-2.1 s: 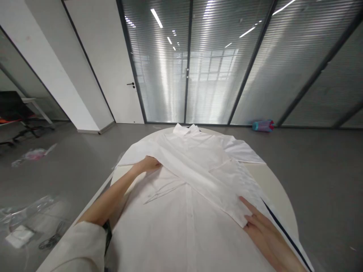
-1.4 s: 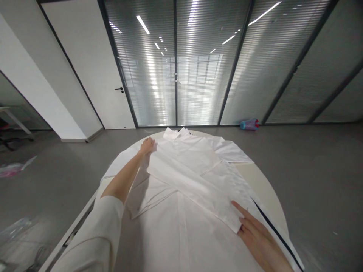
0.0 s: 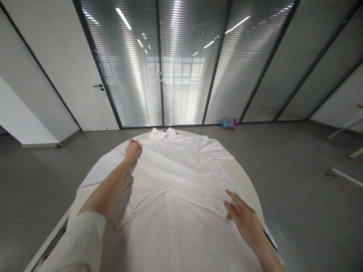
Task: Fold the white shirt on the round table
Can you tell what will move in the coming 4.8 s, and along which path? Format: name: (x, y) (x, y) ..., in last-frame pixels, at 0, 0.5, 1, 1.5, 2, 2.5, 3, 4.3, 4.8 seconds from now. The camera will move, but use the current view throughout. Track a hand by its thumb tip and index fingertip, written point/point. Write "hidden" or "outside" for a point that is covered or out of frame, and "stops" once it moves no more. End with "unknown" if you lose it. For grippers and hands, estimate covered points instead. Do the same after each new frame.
left hand: (140, 145)/(139, 145) (142, 147)/(140, 144) (144, 162)/(142, 154) (136, 144)/(139, 143) (137, 143)/(137, 144) (156, 154)/(158, 153) (158, 156)/(159, 156) (144, 151)/(140, 144) (153, 156)/(154, 151)

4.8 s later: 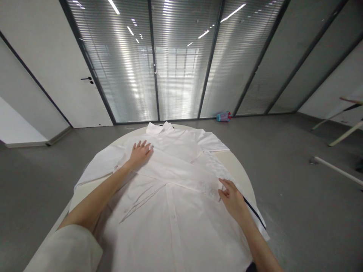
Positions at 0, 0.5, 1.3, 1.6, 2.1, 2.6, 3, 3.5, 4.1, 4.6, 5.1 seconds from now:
left hand: (151, 150)/(151, 145) (169, 171)/(167, 157) (169, 173)/(170, 158) (164, 166)/(169, 158) (165, 166)/(169, 157) (142, 150)/(139, 142) (145, 151)/(139, 146) (155, 126)/(148, 122) (153, 144)/(155, 141) (151, 140)/(151, 139) unknown
right hand: (220, 189)/(217, 180) (220, 189)/(216, 180) (184, 168)/(184, 160) (163, 170)/(170, 157) (184, 176)/(189, 164) (192, 180)/(196, 166) (192, 180)/(196, 167) (192, 180)/(196, 166) (190, 176)/(193, 166) unknown

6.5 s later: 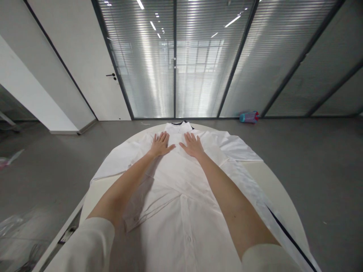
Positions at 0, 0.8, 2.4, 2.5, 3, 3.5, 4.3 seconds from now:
white button-up shirt: (183, 195) (184, 195) (191, 246) (190, 237) (184, 209) (182, 203) (175, 211)
left hand: (174, 145)/(168, 135) (139, 168)/(127, 178) outside outside/(281, 256) outside outside outside
right hand: (180, 143)/(186, 134) (218, 165)/(219, 174) outside outside (221, 142)/(222, 145) (210, 135)/(213, 134) (181, 138)/(181, 134)

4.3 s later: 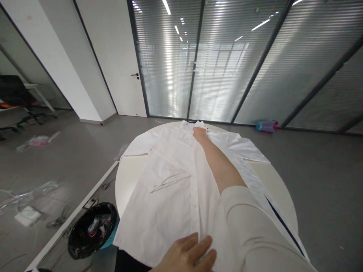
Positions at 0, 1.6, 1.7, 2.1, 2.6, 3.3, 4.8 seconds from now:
white button-up shirt: (184, 189) (184, 189) (184, 188) (182, 187) (182, 185) (181, 190) (190, 182)
left hand: (210, 266)/(212, 253) (208, 268)/(199, 245) (213, 248)/(208, 234) (230, 244)/(229, 215) (219, 246)/(225, 233) (150, 132)/(155, 145) (184, 133)/(183, 130)

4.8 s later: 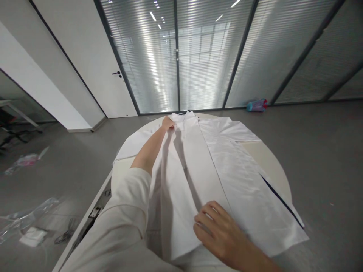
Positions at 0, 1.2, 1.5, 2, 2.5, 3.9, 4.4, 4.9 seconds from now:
white button-up shirt: (186, 174) (191, 176) (191, 176) (191, 175) (191, 174) (194, 183) stops
left hand: (175, 126)/(173, 123) (179, 120)/(182, 126) (178, 117)/(178, 120) (180, 122)/(179, 120) (190, 125)/(190, 122) outside/(217, 243) (157, 244)/(181, 247) (157, 248)/(183, 242)
right hand: (197, 227)/(195, 234) (205, 246)/(206, 254) (205, 247)/(206, 253) (204, 248)/(207, 256) (203, 249)/(209, 261) (239, 225)/(223, 224) (246, 239)/(230, 238) (246, 234)/(228, 226)

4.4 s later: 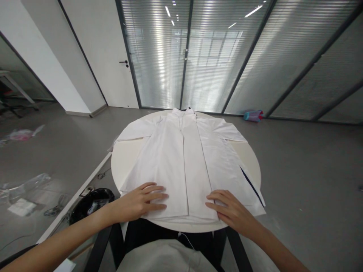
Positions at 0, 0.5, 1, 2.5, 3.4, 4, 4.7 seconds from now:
white button-up shirt: (184, 165) (184, 165) (184, 163) (181, 149) stops
left hand: (148, 206)/(167, 208) (147, 208)/(170, 204) (153, 200)/(173, 191) (180, 165)/(182, 149) (177, 120)/(179, 117) (177, 118)/(180, 116) (171, 118)/(174, 118)
right hand: (218, 207)/(206, 205) (219, 205)/(206, 197) (213, 194)/(202, 190) (180, 165)/(180, 153) (190, 157)/(187, 151) (194, 126)/(191, 123) (194, 116)/(192, 115)

